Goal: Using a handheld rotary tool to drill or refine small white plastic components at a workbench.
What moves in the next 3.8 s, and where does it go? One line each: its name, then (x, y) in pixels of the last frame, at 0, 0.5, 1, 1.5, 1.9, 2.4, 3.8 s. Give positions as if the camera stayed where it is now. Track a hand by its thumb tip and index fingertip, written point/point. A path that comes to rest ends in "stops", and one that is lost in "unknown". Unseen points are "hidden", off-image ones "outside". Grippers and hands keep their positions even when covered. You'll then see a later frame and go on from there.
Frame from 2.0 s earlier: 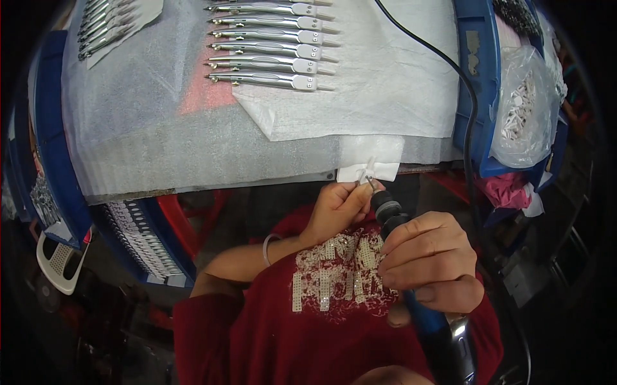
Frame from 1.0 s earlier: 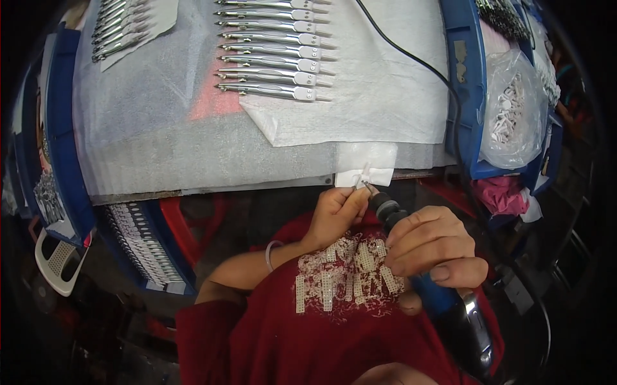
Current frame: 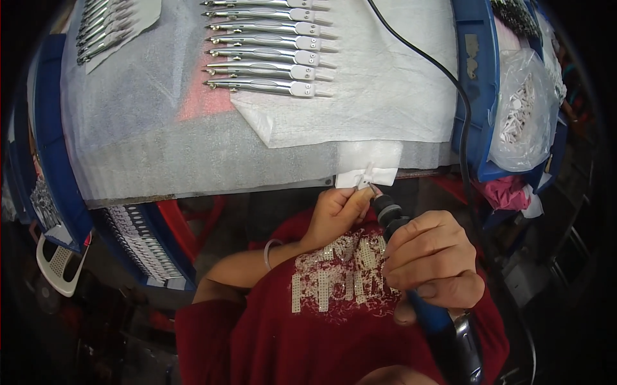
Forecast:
blue and black corded rotary tool: (426, 296) (426, 299) (429, 298) (422, 298) (437, 298) (435, 297) (482, 257)
metal compass with white plastic head: (357, 192) (354, 189) (355, 189) (355, 190) (355, 189) (356, 189) (291, 193)
left hand: (367, 191)/(379, 198) (365, 189)/(375, 197) (364, 187)/(374, 198) (365, 192)/(376, 197) (366, 186)/(376, 195) (366, 187)/(375, 199) (288, 201)/(297, 172)
right hand: (389, 320)/(431, 290) (385, 308)/(410, 285) (392, 324)/(435, 291) (378, 304)/(404, 285) (402, 319)/(450, 284) (396, 319)/(440, 282) (424, 248)/(463, 219)

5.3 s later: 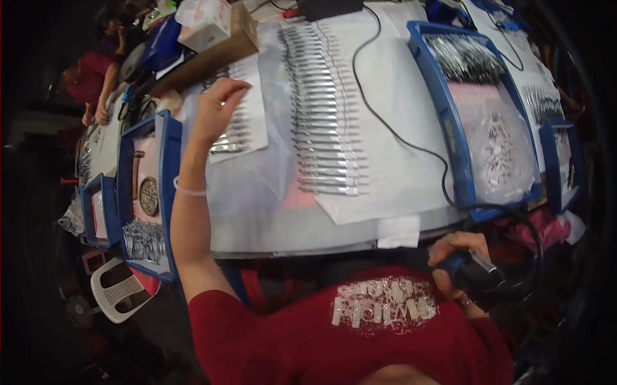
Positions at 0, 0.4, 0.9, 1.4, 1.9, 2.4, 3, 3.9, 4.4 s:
blue and black corded rotary tool: (475, 273) (473, 295) (471, 300) (467, 295) (465, 293) (457, 265) (433, 245) (431, 254) (431, 253)
metal compass with white plastic head: (332, 191) (332, 191) (335, 191) (329, 188) (307, 224) (393, 262) (394, 257) (395, 254) (395, 252)
left hand: (244, 98)/(248, 91) (346, 199)/(349, 193) (335, 196)/(333, 190) (323, 197)/(329, 186) (304, 238)/(311, 213) (394, 267)/(403, 259) (389, 243)/(406, 258) (388, 242)/(405, 259) (400, 252)/(410, 259)
right hand: (429, 271)/(451, 240) (430, 294)/(449, 264) (429, 297)/(448, 268) (426, 292)/(443, 264) (425, 291)/(440, 262) (421, 269)/(434, 243) (414, 254)/(421, 237) (412, 263)/(418, 241) (407, 268)/(413, 246)

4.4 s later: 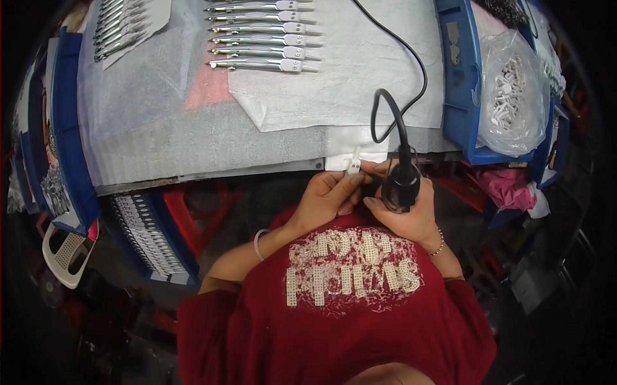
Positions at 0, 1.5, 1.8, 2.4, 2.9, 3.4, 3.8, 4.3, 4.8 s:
blue and black corded rotary tool: (401, 186) (411, 284) (405, 279) (419, 281) (426, 281) (412, 272) (418, 278) (413, 276) (427, 277)
left hand: (358, 176)/(370, 186) (364, 182)/(376, 192) (364, 185)/(371, 202) (365, 181)/(373, 196) (364, 181)/(375, 191) (364, 184)/(372, 197) (365, 181)/(375, 192) (365, 182)/(365, 203) (364, 180)/(372, 196)
right hand: (366, 201)/(377, 171) (367, 297)/(403, 278) (366, 305)/(413, 273) (377, 307)/(430, 266) (384, 299)/(430, 272) (373, 301)/(418, 265) (377, 302)/(423, 265) (376, 308)/(416, 269) (385, 306)/(437, 261)

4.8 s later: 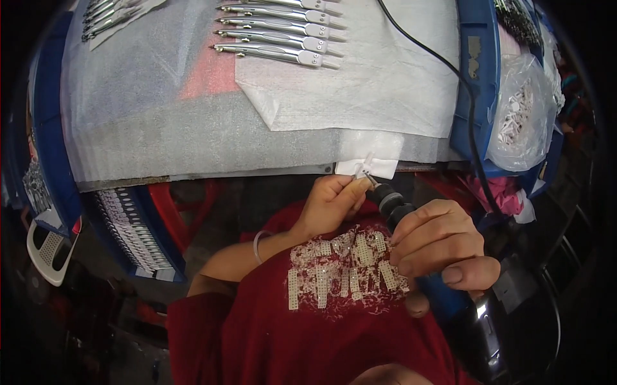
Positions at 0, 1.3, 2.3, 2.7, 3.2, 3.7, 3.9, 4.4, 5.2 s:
blue and black corded rotary tool: (442, 287) (489, 228) (456, 221) (464, 216) (472, 242) (474, 270) (469, 270) (461, 265) (419, 198)
metal compass with white plastic head: (276, 54) (276, 54) (276, 54) (276, 54) (276, 54) (276, 54) (300, 57) (310, 69) (364, 192)
left hand: (365, 180)/(372, 196) (357, 177)/(369, 181) unknown
right hand: (399, 314)/(453, 274) (438, 224)/(476, 184) (406, 205)/(439, 178) (405, 197)/(440, 165) (415, 226)/(458, 190) (424, 263)/(460, 225) (417, 258)/(462, 231) (408, 251)/(449, 225) (378, 204)/(395, 183)

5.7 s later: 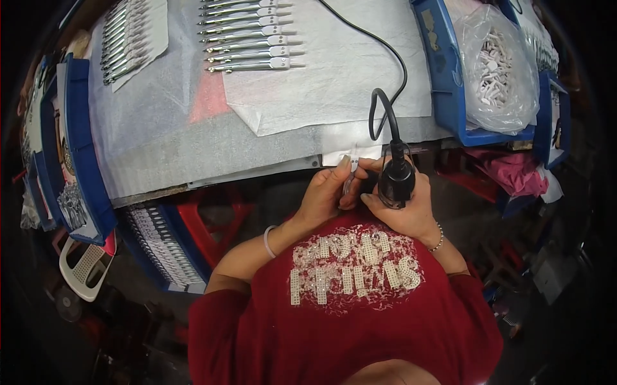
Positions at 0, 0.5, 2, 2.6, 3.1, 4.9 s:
blue and black corded rotary tool: (396, 181) (466, 221) (401, 264) (424, 267) (413, 261) (411, 258)
metal compass with white plastic head: (350, 174) (353, 171) (360, 185) (356, 180) stops
left hand: (342, 161)/(363, 180) (356, 168)/(372, 177) (370, 185)/(376, 205) (368, 179)/(380, 187) (368, 182)/(380, 190) (365, 176)/(374, 192)
right hand: (364, 198)/(373, 163) (400, 221)/(428, 163) (362, 295)/(406, 255) (382, 297)/(431, 248) (375, 296)/(415, 251) (371, 290)/(412, 244)

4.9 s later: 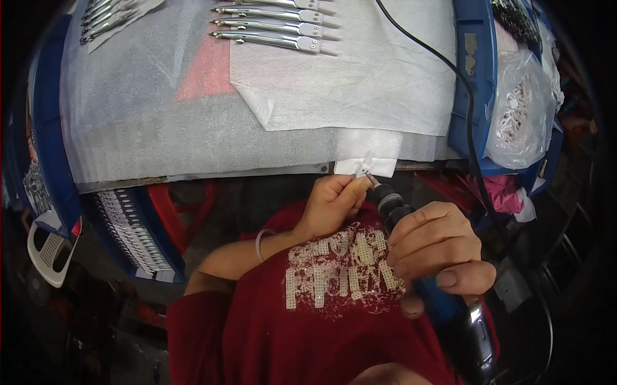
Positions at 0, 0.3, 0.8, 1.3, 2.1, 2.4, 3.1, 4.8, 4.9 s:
blue and black corded rotary tool: (436, 287) (436, 281) (433, 285) (422, 155) (430, 171) (431, 166) (429, 172) (448, 190) (449, 193)
left hand: (364, 179)/(371, 195) (364, 180)/(373, 190) (360, 176)/(366, 194) (346, 177)/(362, 179) unknown
right hand: (392, 311)/(443, 277) (398, 311)/(448, 272) (397, 304)/(442, 267) (385, 172)/(397, 144) (390, 177)/(410, 156) (391, 172)/(413, 151) (393, 175)/(412, 155) (406, 188)/(425, 169) (405, 190)/(426, 168)

